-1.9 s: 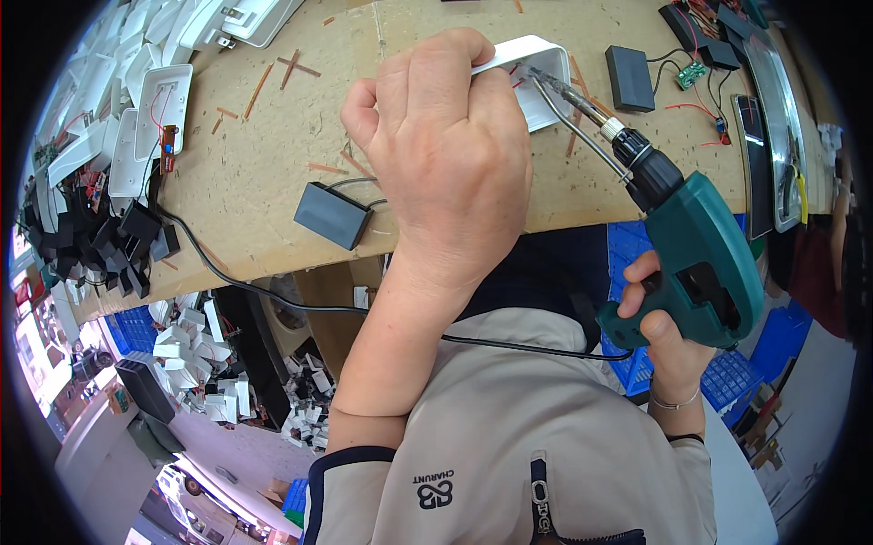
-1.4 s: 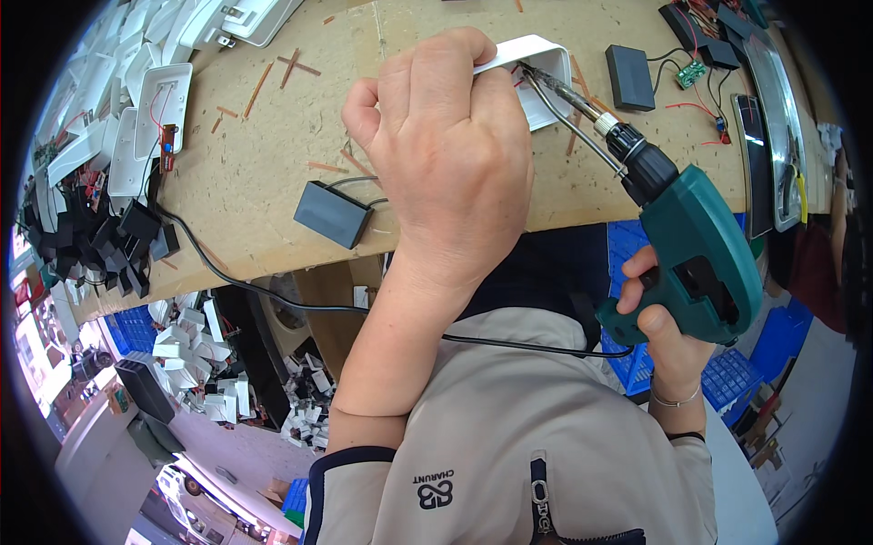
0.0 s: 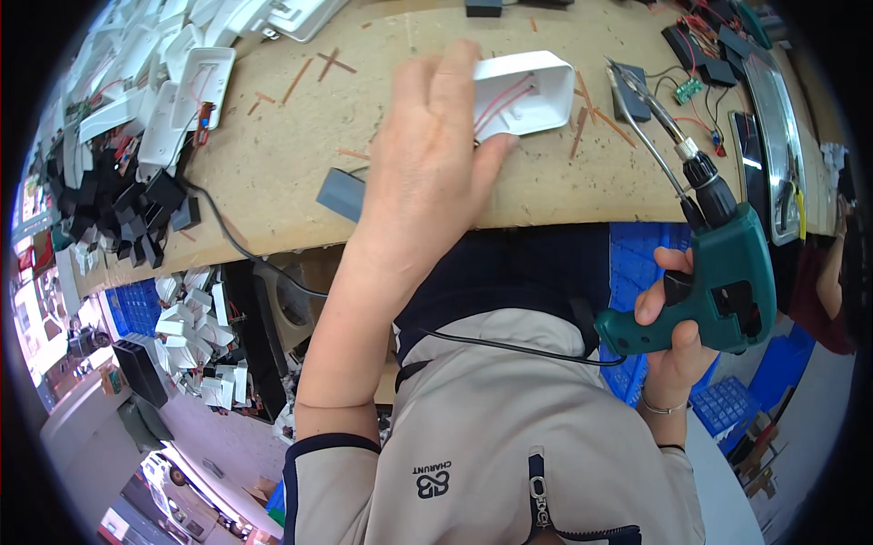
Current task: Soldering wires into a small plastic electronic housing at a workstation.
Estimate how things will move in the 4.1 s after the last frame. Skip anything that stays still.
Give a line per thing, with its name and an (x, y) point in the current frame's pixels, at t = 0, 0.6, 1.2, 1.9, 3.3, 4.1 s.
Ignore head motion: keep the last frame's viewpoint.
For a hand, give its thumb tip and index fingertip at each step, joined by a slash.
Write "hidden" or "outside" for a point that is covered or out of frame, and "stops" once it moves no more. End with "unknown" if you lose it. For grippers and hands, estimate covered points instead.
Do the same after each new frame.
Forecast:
green soldering gun: (726, 272) (731, 231) (716, 219) (797, 200) (763, 211) (772, 272)
white plastic housing: (511, 95) (247, 321) (349, 352) hidden hidden hidden
black box with wired circuit board: (342, 195) (328, 294) (325, 347) hidden hidden hidden
white plastic housing: hidden outside outside outside (542, 99) (649, 146)
black box with wired circuit board: (629, 93) (629, 93) (629, 93) (629, 93) (629, 93) (608, 111)
left hand: (494, 137)/(468, 50) (240, 327)/(234, 297) (272, 261)/(281, 263) (328, 255)/(345, 266) (506, 87)/(489, 40) (662, 75)/(669, 51)
right hand: (688, 333)/(690, 237) (713, 303)/(683, 199) (695, 299)/(665, 189) (782, 261)/(756, 164) (763, 268)/(731, 183) (764, 314)/(752, 236)

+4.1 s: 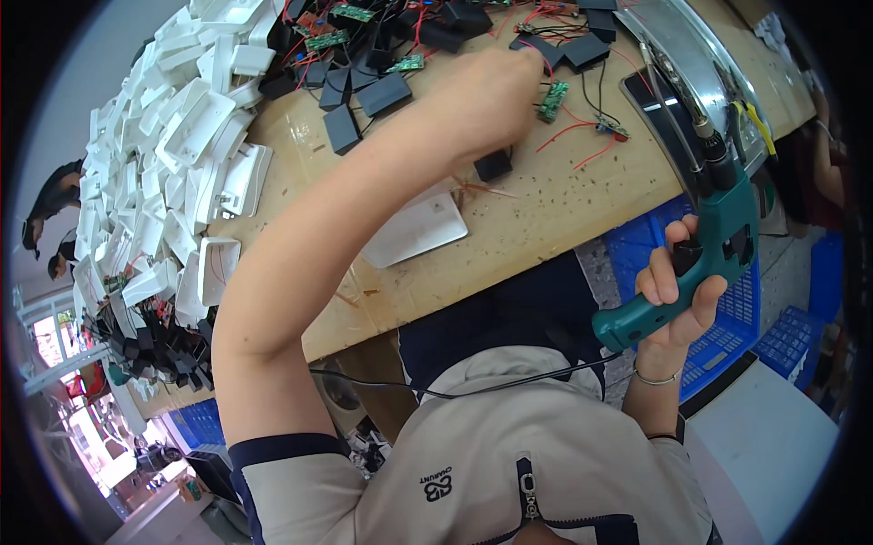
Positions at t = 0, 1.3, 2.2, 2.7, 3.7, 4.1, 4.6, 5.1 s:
green soldering gun: (720, 234) (677, 220) (684, 206) (656, 187) (720, 276) (700, 250) (675, 239) (737, 292)
black box with wired circuit board: (492, 163) (397, 257) (401, 344) (420, 336) (419, 335) (418, 340) (425, 340) (409, 339)
left hand: (522, 101)/(523, 66) (405, 272)/(396, 210) (521, 268)/(529, 255) (541, 248)/(540, 237) (533, 240)/(525, 235) (543, 259)/(536, 259) (563, 293)/(558, 288) (526, 240)/(517, 233)
right hand: (722, 287)/(685, 205) (696, 292)/(622, 208) (700, 258)/(638, 193) (673, 216)/(611, 173) (696, 334)/(679, 240) (639, 299)/(656, 214) (611, 287)/(637, 208) (664, 324)/(696, 236)

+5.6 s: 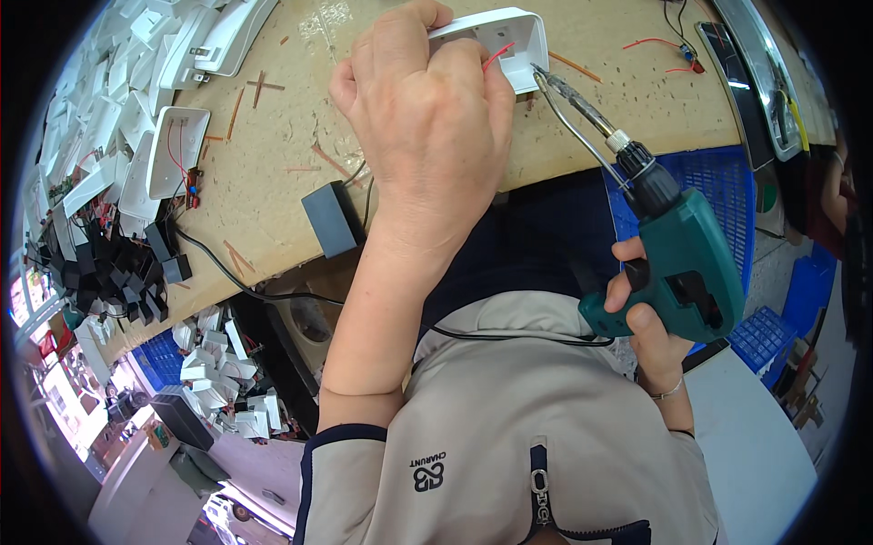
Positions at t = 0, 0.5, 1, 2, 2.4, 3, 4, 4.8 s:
green soldering gun: (686, 262) (681, 242) (680, 228) (681, 220) (680, 222) (682, 228) (723, 281) (720, 269)
white plastic housing: (491, 50) (497, 49) (499, 50) (497, 49) (501, 50) (500, 49) (493, 47) (472, 54)
left hand: (513, 58)/(501, 47) (495, 68)/(490, 57) (498, 70)/(493, 59) (526, 49)/(513, 41) (504, 72)/(494, 57) (500, 69)/(492, 58) (515, 75)/(502, 50) (501, 131)/(511, 89)
right hand: (636, 305)/(645, 231) (631, 289)/(644, 216) (625, 283)/(642, 208) (623, 280)/(639, 220) (626, 281)/(642, 212) (630, 288)/(649, 207) (669, 339)/(684, 242) (677, 323)/(688, 230)

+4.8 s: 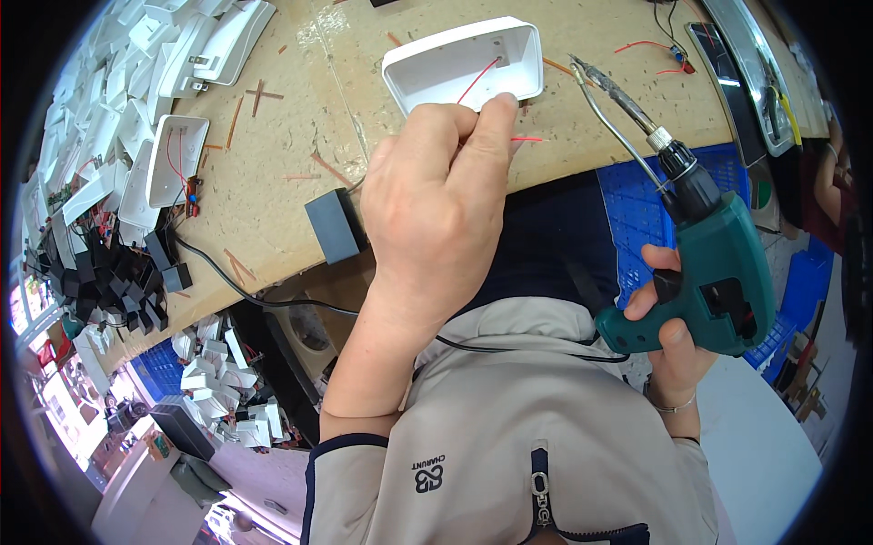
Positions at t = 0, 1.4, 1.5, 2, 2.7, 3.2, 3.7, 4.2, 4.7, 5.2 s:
green soldering gun: (715, 270) (690, 253) (689, 250) (683, 224) (678, 212) (678, 216) stops
white plastic housing: (464, 65) (491, 56) (491, 56) (493, 57) (491, 56) (492, 56) (499, 56) (489, 54) stops
left hand: (495, 141)/(504, 100) (488, 72)/(487, 65) (490, 71)/(489, 64) (489, 62)/(488, 56) (484, 64)/(484, 55) (488, 64)/(485, 53) (477, 68)/(483, 61) (500, 26)/(498, 34) stops
right hand: (673, 325)/(682, 232) (645, 314)/(646, 229) (644, 313)/(644, 228) (631, 287)/(640, 203) (621, 277)/(636, 195) (612, 279)/(629, 234) (617, 285)/(636, 216) (618, 286)/(641, 201) (614, 288)/(630, 224) (608, 283)/(629, 216)

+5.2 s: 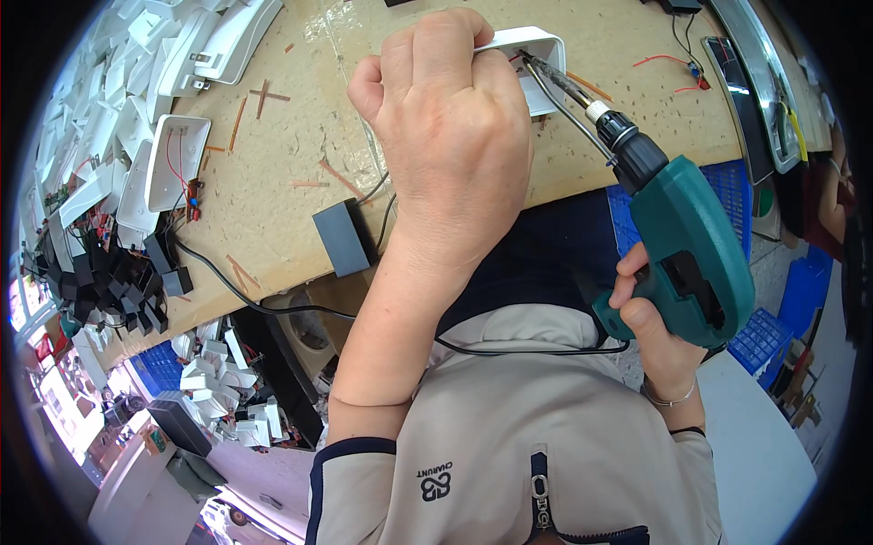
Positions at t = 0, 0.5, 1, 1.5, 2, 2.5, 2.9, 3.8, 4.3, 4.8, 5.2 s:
green soldering gun: (687, 243) (687, 243) (689, 251) (683, 242) (683, 243) (682, 247) (683, 257) (737, 268) (750, 263) (745, 248) (734, 242)
white plastic housing: (518, 67) (518, 66) (518, 66) (515, 66) (515, 66) (518, 66) (521, 67) (502, 72) (446, 56) (252, 380) (377, 307)
black box with wired circuit board: (345, 238) (344, 238) (343, 237) (341, 238) (342, 237) (342, 236) (345, 236) (341, 237) (298, 236) (371, 309) (389, 326)
left hand: (532, 41)/(528, 46) (531, 40)/(529, 42) (536, 42)/(533, 44) (531, 38)/(529, 38) (529, 41)/(527, 42) (526, 41)/(523, 44) (530, 42)/(527, 46) (526, 97)/(517, 43) (405, 90)/(354, 46) (249, 382)/(248, 358) (373, 315)/(373, 317)
right hand: (621, 304)/(643, 236) (621, 306)/(638, 246) (621, 311)/(640, 251) (618, 305)/(634, 243) (619, 306)/(638, 229) (618, 315)/(641, 221) (622, 321)/(642, 228) (693, 332)/(695, 225) (711, 323)/(707, 212) (714, 312)/(685, 200) (713, 309)/(684, 197)

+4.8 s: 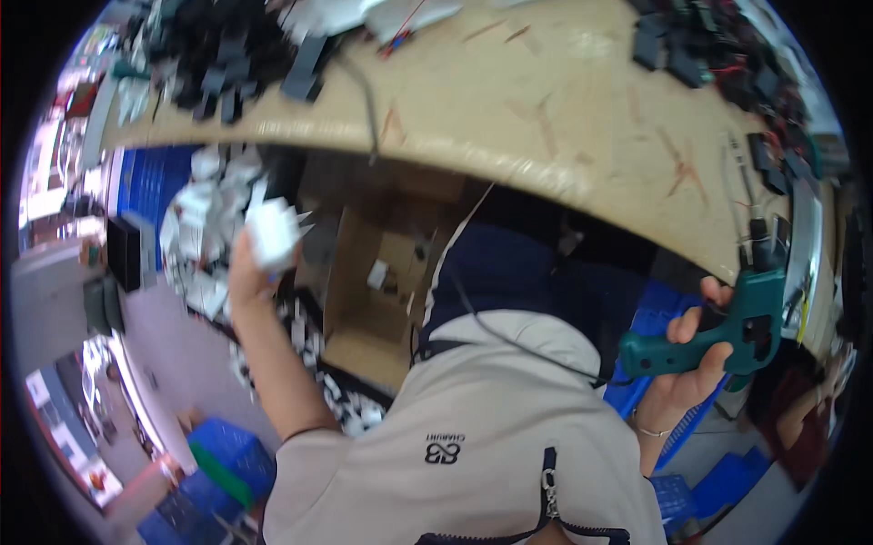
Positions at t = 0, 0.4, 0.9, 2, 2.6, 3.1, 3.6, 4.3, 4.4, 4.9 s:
green soldering gun: (750, 320) (746, 311) (773, 310) (769, 299) (768, 309) (772, 309) (768, 272) (740, 188) (742, 185) (755, 226)
white plastic housing: (274, 233) (388, 267) (414, 236) (414, 236) (414, 236) (414, 236) (414, 236) hidden hidden hidden
black box with wired circuit board: (405, 257) (388, 289) (378, 261) hidden hidden hidden hidden hidden hidden hidden
white plastic housing: hidden hidden hidden (608, 8) (680, 142) stops
black box with wired circuit board: (685, 68) (685, 68) (685, 68) (685, 68) (685, 68) (637, 59) (547, 65) (545, 102) (543, 95) (484, 88)
left hand: (276, 230)/(288, 211) (382, 270)/(379, 272) (317, 239)/(326, 231) (586, 29)/outside (655, 110)/(665, 56) outside (569, 75)/(578, 58) (626, 199)/(633, 141) (624, 180)/(631, 134) (508, 4)/(517, 1)
right hand: (722, 351)/(722, 283) (723, 347)/(722, 281) (748, 340)/(747, 271) (750, 330)/(748, 267) (747, 341)/(748, 281) (753, 333)/(753, 284) (755, 313)/(740, 245) (738, 242)/(697, 154) (740, 237)/(696, 153) (748, 273)/(712, 191)

